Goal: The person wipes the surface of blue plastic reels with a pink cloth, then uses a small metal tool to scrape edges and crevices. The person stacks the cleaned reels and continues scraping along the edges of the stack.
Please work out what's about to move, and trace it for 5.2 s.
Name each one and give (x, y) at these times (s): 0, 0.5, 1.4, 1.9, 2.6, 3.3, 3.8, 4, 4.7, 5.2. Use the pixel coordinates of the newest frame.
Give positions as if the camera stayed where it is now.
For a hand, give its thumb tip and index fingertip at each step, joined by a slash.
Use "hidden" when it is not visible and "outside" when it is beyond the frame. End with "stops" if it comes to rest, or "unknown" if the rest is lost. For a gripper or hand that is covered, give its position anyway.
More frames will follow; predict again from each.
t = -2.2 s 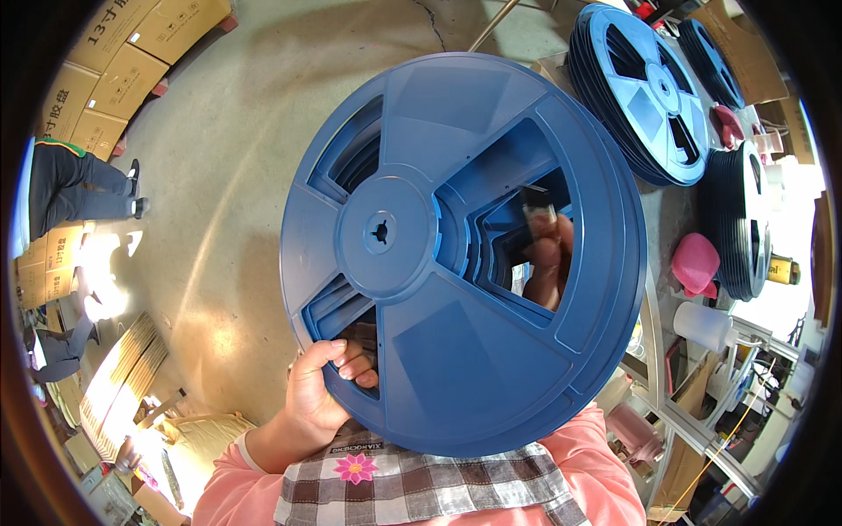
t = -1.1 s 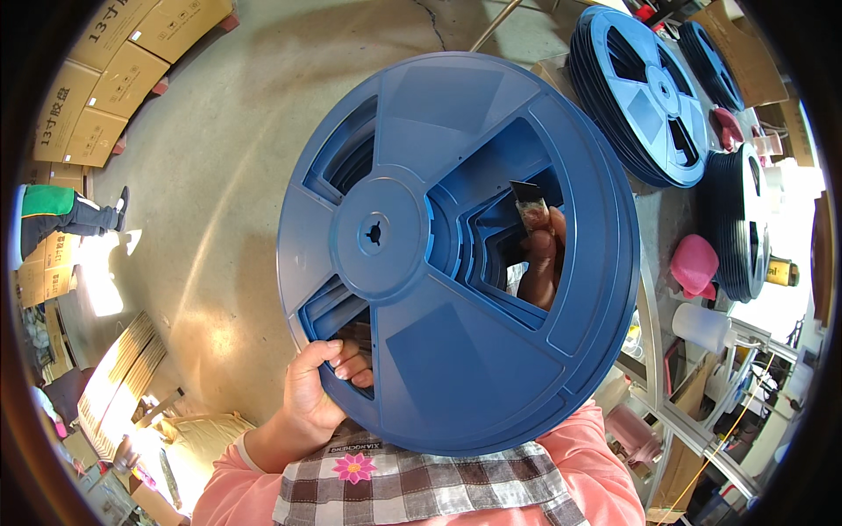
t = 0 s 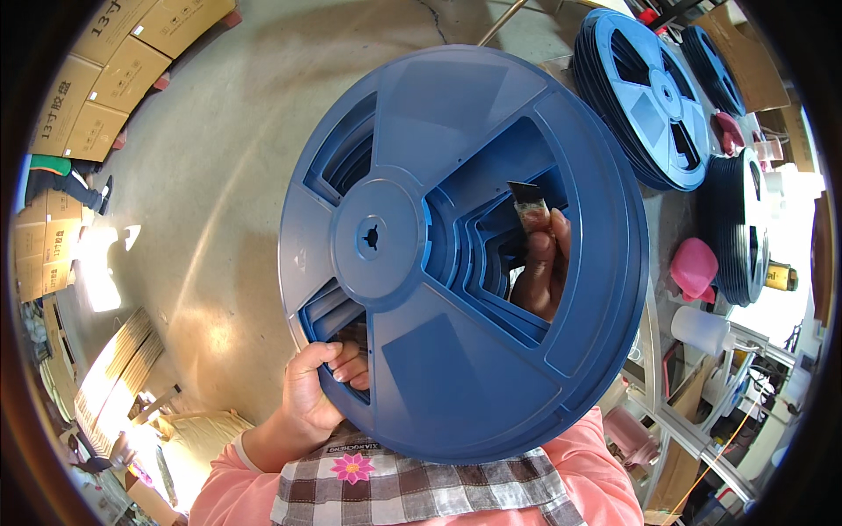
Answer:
small metal scraper blade: (531, 208) (501, 221) (493, 222) (512, 222) (535, 225) (535, 219) (527, 220) (523, 218) (514, 231) (516, 229)
left hand: (334, 345)/(326, 361) (331, 346)/(324, 360) (333, 347)/(324, 363) (333, 349)/(328, 364) (334, 349)/(328, 365) (334, 351)/(329, 369) (334, 356)/(335, 369) (334, 357)/(335, 370) (338, 363)/(340, 373) (339, 364)/(341, 372)
right hand: (522, 234)/(533, 208) (519, 239)/(527, 216) (517, 242)/(525, 219) (521, 244)/(532, 222) (534, 250)/(549, 224) (542, 252)/(553, 225) (528, 257)/(537, 229) (526, 258)/(535, 231) (528, 266)/(532, 240) (530, 268)/(533, 244)

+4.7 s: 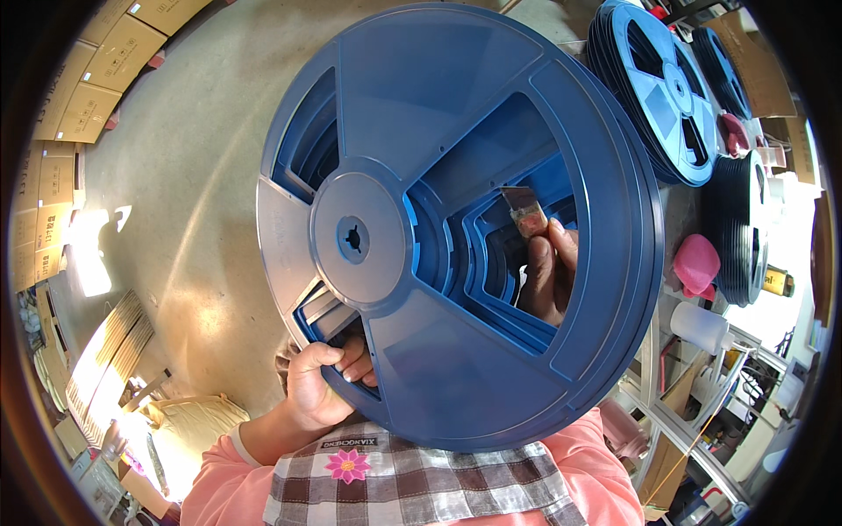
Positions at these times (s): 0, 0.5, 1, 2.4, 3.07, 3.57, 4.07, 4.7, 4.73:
stack of blue plastic reels: (434, 230) (435, 230) (431, 227) (457, 217) (458, 264) (501, 277) (501, 298) (489, 327) (490, 328)
small metal scraper blade: (528, 213) (529, 212) (523, 236) (603, 246) (592, 220) (615, 244) (624, 265) hidden hidden
left hand: (333, 350)/(336, 361) (335, 350)/(337, 359) (335, 347)/(338, 358) (366, 316)/(367, 313) (358, 476)/(388, 423) (566, 186)/(542, 149) (514, 157)/(485, 140) (517, 201)/(493, 162) (518, 203)/(495, 163)
right hand: (541, 250)/(546, 223) (543, 253)/(547, 228) (542, 257)/(544, 233) (612, 261)/(581, 220) (587, 231)/(575, 202) (650, 241)/(603, 211) (646, 264)/(621, 237) (562, 315)/(554, 253) (559, 315)/(552, 252)

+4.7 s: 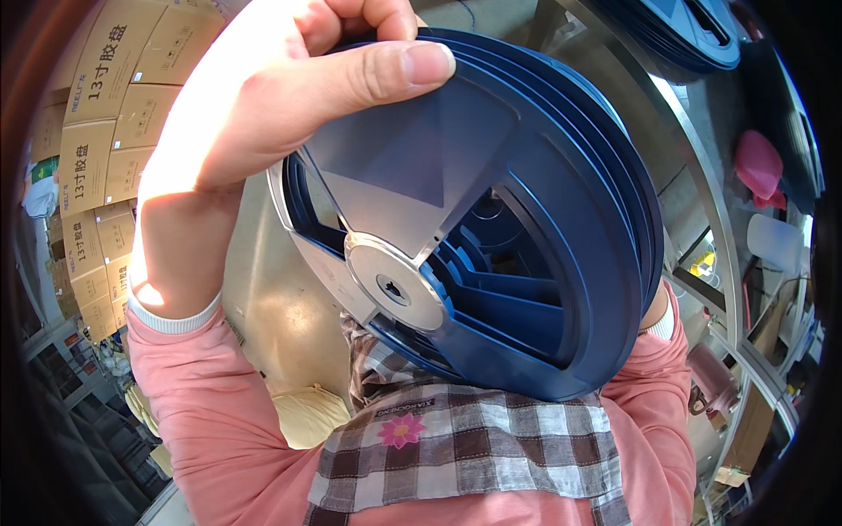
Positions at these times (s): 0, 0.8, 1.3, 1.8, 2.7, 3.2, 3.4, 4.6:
stack of blue plastic reels: (460, 230) (473, 241) (471, 232) (437, 234) (441, 217) (407, 268) (351, 295) (306, 356)
small metal scraper blade: hidden hidden (588, 136) (638, 144) (627, 228) (643, 193) (529, 198) hidden
left hand: (431, 79)/(401, 57) (355, 15)/(376, 65) (260, 53)/(331, 26) (261, 46)/(272, 41) (162, 140)/(287, 96) (113, 283)/(183, 193) (123, 318)/(205, 176) (119, 324)/(201, 283)
right hand: (582, 219)/(552, 144) (553, 236)/(546, 137) (588, 150)/(585, 123) (637, 157)/(619, 129) (570, 241)/(562, 191) (630, 206)/(632, 145) (553, 201)/(525, 189) (351, 245)/(326, 250)

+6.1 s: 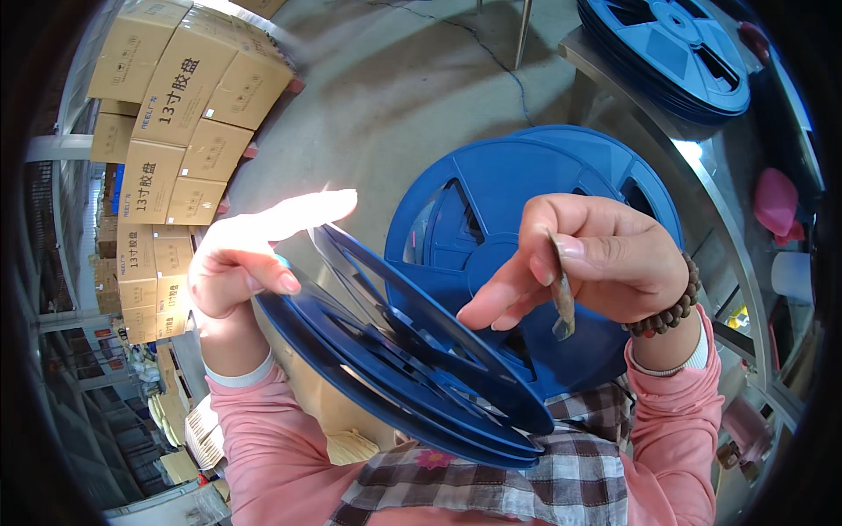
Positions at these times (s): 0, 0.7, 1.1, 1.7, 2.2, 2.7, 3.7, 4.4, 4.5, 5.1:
stack of blue plastic reels: (421, 329) (412, 361) (451, 335) (527, 300) (591, 278) (589, 272) (573, 273) (543, 275) (543, 274) (667, 116)
small metal scraper blade: (562, 292) (583, 190) (586, 157) (631, 165) (710, 181) (699, 231) (693, 207) (666, 246) (670, 251) (762, 257)
left hand: (266, 294)/(285, 297) (229, 339)/(274, 343) (242, 289)/(281, 303) (333, 235)/(365, 240) (398, 181)/(402, 191) (425, 204)/(430, 166) (581, 163)/(582, 125) (443, 235)/(424, 182) (443, 223)/(439, 184) (462, 96)/(463, 65)
right hand: (548, 224)/(525, 264) (417, 301)/(405, 298) (591, 154)/(591, 153) (623, 147)/(609, 164) (699, 157)/(684, 163) (706, 199)/(694, 207) (694, 182)/(687, 190) (672, 222)/(661, 228) (678, 224)/(666, 232) (780, 227)/(769, 222)

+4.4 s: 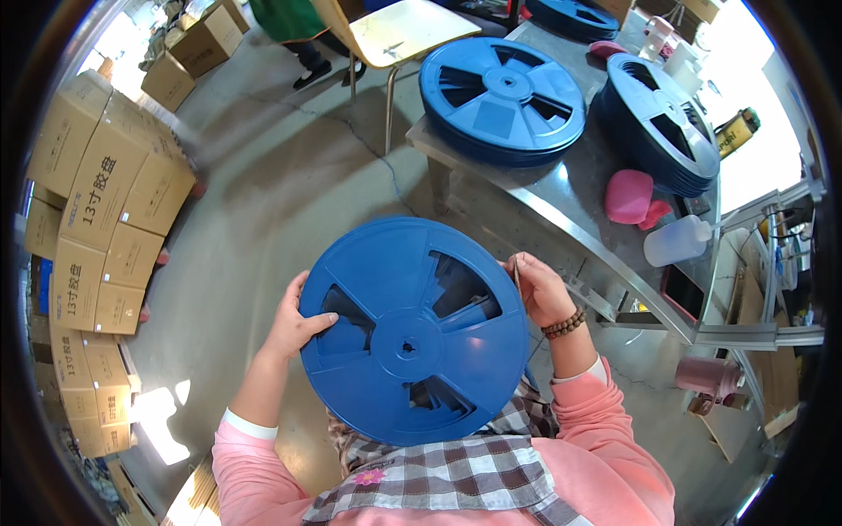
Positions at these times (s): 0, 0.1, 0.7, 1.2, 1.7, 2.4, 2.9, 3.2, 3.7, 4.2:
stack of blue plastic reels: (413, 331) (411, 331) (446, 204) (500, 66) (502, 70) stops
small metal scraper blade: (517, 279) (521, 281) (591, 257) (598, 80) (600, 106) (588, 205) stops
stack of blue plastic reels: (658, 122) (658, 122) (658, 122) (658, 122) (658, 122) (658, 122) (666, 120) (667, 116) (689, 89) (313, 79)
left hand: (335, 318)/(313, 278) (333, 309)/(326, 278) (326, 210)/(327, 182) (426, 72)/(424, 71) (434, 60)/(422, 52) (410, 94)/(417, 112) (379, 153)/(389, 167) (352, 223)/(374, 223) (342, 279)/(363, 267) (343, 327)/(365, 275)
right hand: (519, 258)/(509, 266) (524, 258)/(515, 268) (610, 225)/(596, 227) (603, 59)/(590, 56) (609, 84)/(599, 84) (616, 153)/(639, 131) (626, 161)/(640, 146) (643, 148)/(653, 137) (676, 120)/(679, 116) (519, 252)/(531, 213)

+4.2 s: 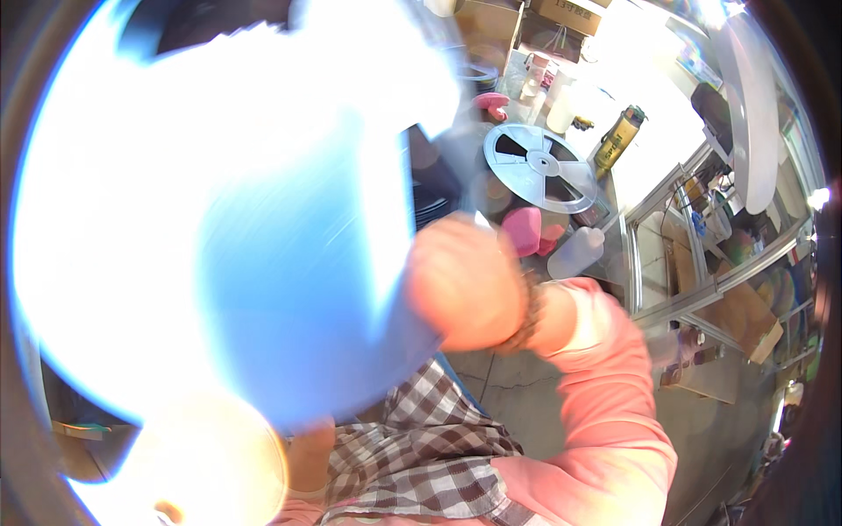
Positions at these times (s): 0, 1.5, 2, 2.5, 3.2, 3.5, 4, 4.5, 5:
small metal scraper blade: (488, 248) (488, 248) (488, 241) (378, 366) (375, 404) (372, 399) (375, 413) (363, 393) (373, 415)
stack of blue plastic reels: (243, 210) (316, 364) (315, 380) (325, 380) stops
left hand: (299, 399)/(306, 354) (360, 424)/(351, 394) (360, 424)/(347, 388) (372, 426)/(361, 393) (379, 429)/(362, 393) (380, 432)/(362, 394) (379, 434)/(361, 395) (382, 436)/(367, 401) (383, 440)/(367, 401)
right hand: (409, 305)/(405, 276) (402, 379)/(397, 358) (496, 243)/(495, 234) (393, 368)/(374, 353) (396, 398)/(372, 390) (392, 395)/(370, 387) (397, 405)/(374, 400) (381, 390)/(360, 379) (396, 405)/(367, 399)

